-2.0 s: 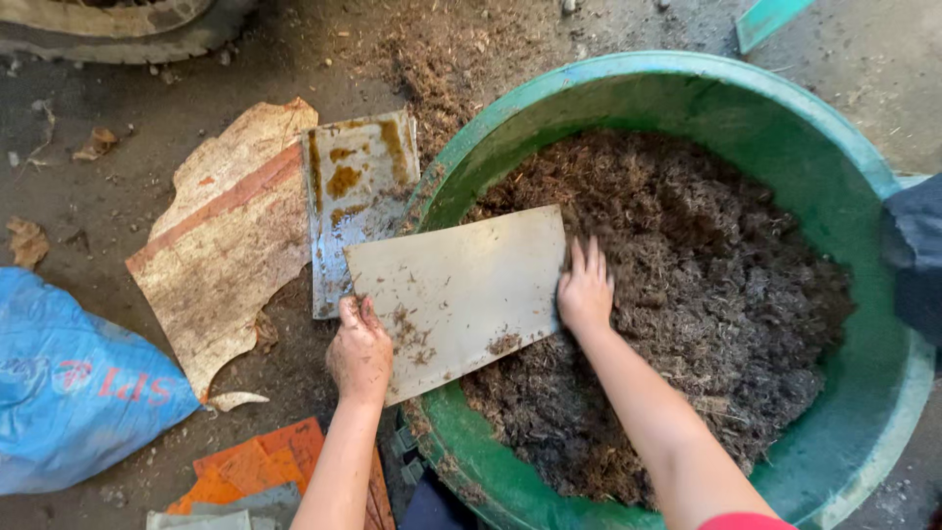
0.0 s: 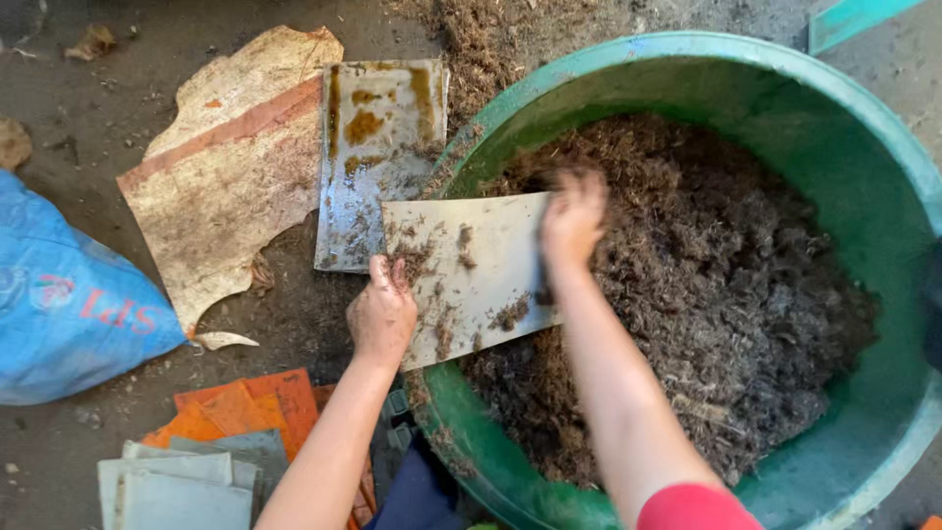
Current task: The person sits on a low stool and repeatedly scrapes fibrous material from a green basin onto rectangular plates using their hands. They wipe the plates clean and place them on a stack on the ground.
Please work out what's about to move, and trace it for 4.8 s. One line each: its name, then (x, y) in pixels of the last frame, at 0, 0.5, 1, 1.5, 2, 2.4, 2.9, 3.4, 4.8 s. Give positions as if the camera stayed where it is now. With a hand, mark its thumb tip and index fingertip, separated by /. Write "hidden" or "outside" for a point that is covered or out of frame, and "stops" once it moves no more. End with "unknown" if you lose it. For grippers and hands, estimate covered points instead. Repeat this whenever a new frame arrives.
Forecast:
pale grey rectangular plate: (471, 275) (496, 279) (531, 329) (613, 421) outside outside outside outside outside
clump of brown fibre: (567, 184) (450, 262) hidden hidden hidden hidden hidden hidden hidden
left hand: (399, 267)/(385, 267) (386, 258)/(382, 257) (452, 247)/(415, 209) (462, 134)/(467, 60) (416, 133)/(395, 67) (429, 168)/(421, 137) (64, 295)/(31, 292) outside (361, 241)/(336, 244)
right hand: (555, 186)/(558, 165) (411, 297)/(410, 255) (626, 263)/(604, 234) (672, 287)/(667, 245) (772, 267)/(779, 217) (778, 267)/(788, 218) (770, 249)/(775, 207) (734, 244)/(748, 208) (570, 422)/(551, 351)

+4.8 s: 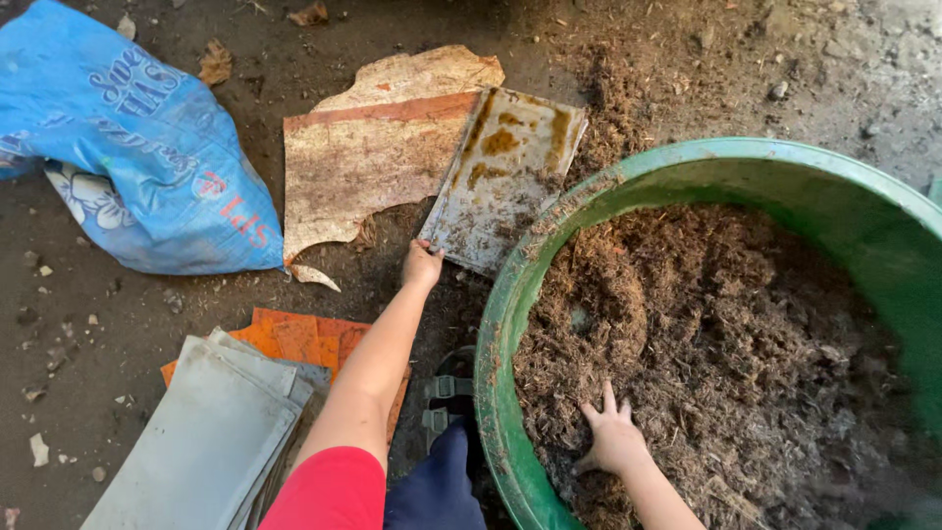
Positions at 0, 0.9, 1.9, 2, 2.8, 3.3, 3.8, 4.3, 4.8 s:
brown-spotted rectangular plate: (503, 180) (484, 183) (443, 68) (584, 80) (691, 150) (680, 154) (699, 177) (569, 256) (539, 319)
yellowish grease-smeared plate: hidden hidden hidden hidden hidden hidden (692, 60) (691, 166) (691, 166)
left hand: (449, 239)/(426, 235) (392, 215)/(382, 221) outside (537, 9)/outside (610, 87)/(615, 44) (588, 124)/(558, 114) (668, 147)/(644, 107) (483, 223)/(463, 180) (465, 301)/(454, 277)
right hand: (580, 478)/(581, 404) (587, 468)/(585, 402) (545, 458)/(548, 384) (550, 447)/(546, 379) (537, 451)/(534, 378) (537, 445)/(535, 380) (532, 455)/(533, 384) (538, 459)/(540, 392) (575, 411)/(602, 361)

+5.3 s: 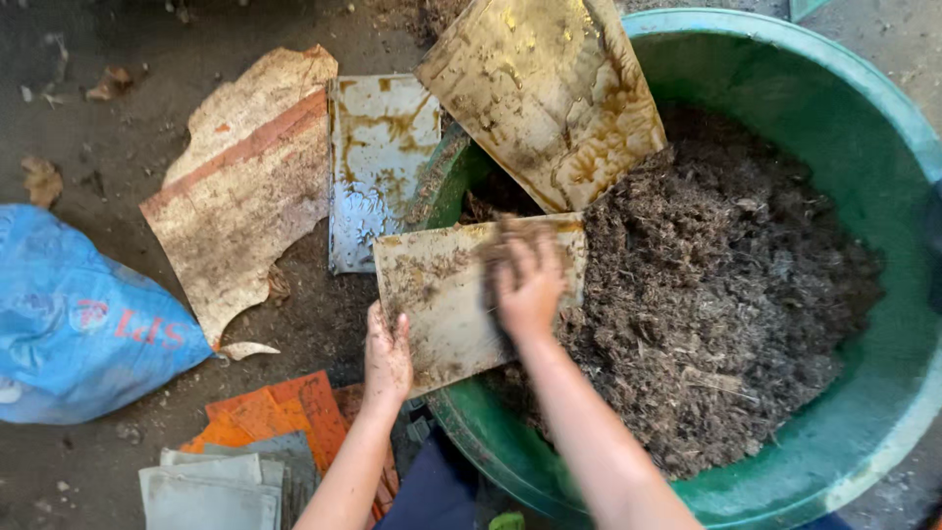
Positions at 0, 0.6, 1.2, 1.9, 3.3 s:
clump of brown fibre: (512, 247) (450, 245) (537, 297) hidden (586, 217)
left hand: (404, 314)/(392, 296) (396, 313)/(387, 294) (399, 308)/(391, 290) (404, 319)/(392, 304) (440, 320)/(428, 308)
right hand: (505, 262)/(511, 238) (437, 240)/(436, 221) (528, 280)/(557, 257) (625, 313)/(589, 261) (561, 250)/(568, 234)

